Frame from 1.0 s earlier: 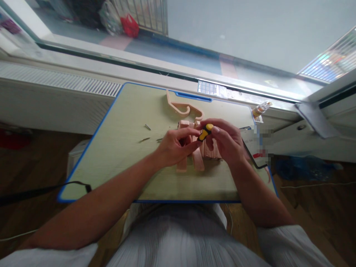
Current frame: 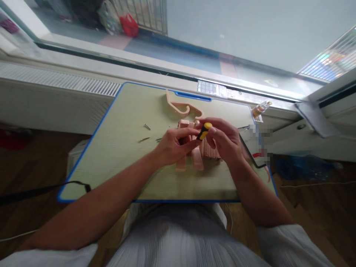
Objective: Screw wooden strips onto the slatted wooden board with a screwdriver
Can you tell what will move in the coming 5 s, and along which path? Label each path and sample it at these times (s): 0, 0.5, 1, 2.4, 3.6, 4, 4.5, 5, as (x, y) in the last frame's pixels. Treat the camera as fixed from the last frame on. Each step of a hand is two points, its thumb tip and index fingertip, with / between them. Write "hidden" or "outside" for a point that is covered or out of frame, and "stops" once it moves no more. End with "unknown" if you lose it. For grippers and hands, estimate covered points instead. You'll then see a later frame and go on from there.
right hand: (208, 129)/(202, 122) (202, 138)/(210, 127) (210, 129)/(203, 121) (204, 136)/(209, 127) (200, 139)/(209, 129) (209, 130)/(202, 123) (201, 139)/(210, 129) (205, 135)/(202, 125)

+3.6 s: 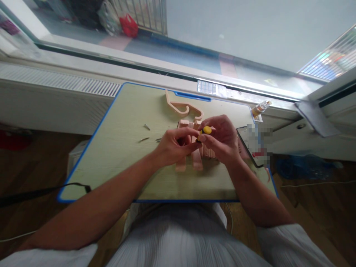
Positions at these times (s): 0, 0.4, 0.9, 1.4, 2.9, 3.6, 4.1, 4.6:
right hand: (199, 139)/(208, 129) (208, 130)/(201, 123) (200, 139)/(209, 129) (204, 135)/(202, 125) (207, 132)/(200, 123) (199, 139)/(209, 130) (206, 132)/(202, 124) (202, 137)/(208, 129)

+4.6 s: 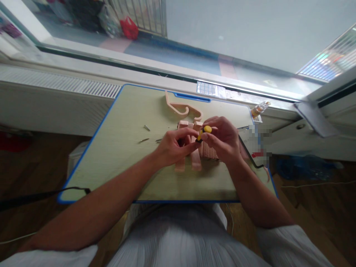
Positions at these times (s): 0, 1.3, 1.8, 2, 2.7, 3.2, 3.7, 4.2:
right hand: (201, 137)/(207, 130) (200, 140)/(211, 132) (203, 136)/(205, 127) (201, 140)/(207, 130) (206, 133)/(201, 124) (202, 137)/(207, 129) (206, 134)/(201, 127) (201, 140)/(207, 134)

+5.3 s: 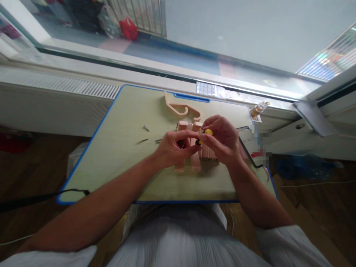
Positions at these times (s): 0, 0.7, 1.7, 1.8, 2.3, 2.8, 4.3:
yellow and black screwdriver: (204, 136) (203, 137) (207, 133) (208, 133) (208, 134) (222, 132) (226, 114)
curved wooden hook strip: (174, 110) (174, 110) (174, 110) (174, 110) (174, 110) (176, 113) (181, 110)
left hand: (201, 147)/(201, 140) (201, 147)/(199, 140) (179, 126)/(180, 127) (179, 122)/(180, 122) (160, 87)/(163, 90) (172, 99)/(172, 98) (179, 110)/(181, 111)
right hand: (200, 138)/(207, 136) (203, 139)/(203, 132) (198, 136)/(201, 133) (197, 137)/(199, 135) (195, 138)/(200, 140) (212, 130)/(212, 134) (220, 110)/(221, 112)

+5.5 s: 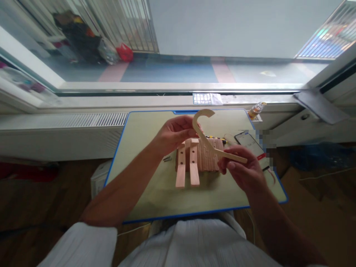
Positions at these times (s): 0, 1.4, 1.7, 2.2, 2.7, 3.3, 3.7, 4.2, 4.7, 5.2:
curved wooden hook strip: (212, 149) (212, 160) (210, 162) (208, 163) (211, 161) (208, 163) (207, 163) (208, 163) (206, 166) (206, 166)
small metal screw: (167, 157) (167, 157) (167, 157) (167, 157) (167, 157) (167, 157) (167, 157) (168, 154) (169, 150) (204, 154)
left hand: (199, 134)/(198, 130) (190, 147)/(197, 141) (188, 146)/(196, 140) (187, 148)/(195, 141) (188, 147)/(195, 141) (178, 146)/(180, 134) (165, 158)/(166, 155) (167, 158)/(166, 160) (168, 153)/(167, 153) (206, 159)/(204, 157)
right hand: (226, 164)/(225, 152) (214, 168)/(209, 161) (214, 171)/(210, 164) (211, 174)/(205, 166) (215, 171)/(211, 163) (212, 172)/(207, 166) (211, 173)/(206, 167) (211, 175)/(207, 165) (228, 167)/(226, 157) (207, 159)/(205, 154)

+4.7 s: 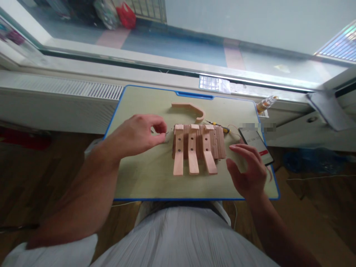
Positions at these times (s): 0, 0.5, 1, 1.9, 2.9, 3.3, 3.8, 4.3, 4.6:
yellow and black screwdriver: (220, 127) (220, 127) (220, 127) (220, 127) (220, 127) (219, 126) (228, 116) (235, 129) (227, 127)
small metal screw: (167, 133) (207, 142) (215, 136) (204, 139) (205, 140) (206, 139) (206, 139) (206, 138) (208, 137)
left hand: (165, 136)/(165, 136) (208, 147)/(206, 145) (205, 146)/(208, 143) (196, 149)/(201, 148) (197, 149)/(203, 147) (200, 149)/(205, 146) (202, 115)/(206, 112) (206, 142)/(206, 140) (209, 140)/(205, 139)
right hand: (229, 159)/(230, 149) (209, 147)/(208, 142) (217, 138)/(217, 139) (207, 138)/(207, 142) (209, 141)/(206, 138) (225, 129)/(224, 124) (231, 120)/(231, 121) (237, 128)/(236, 124) (231, 126)/(229, 125)

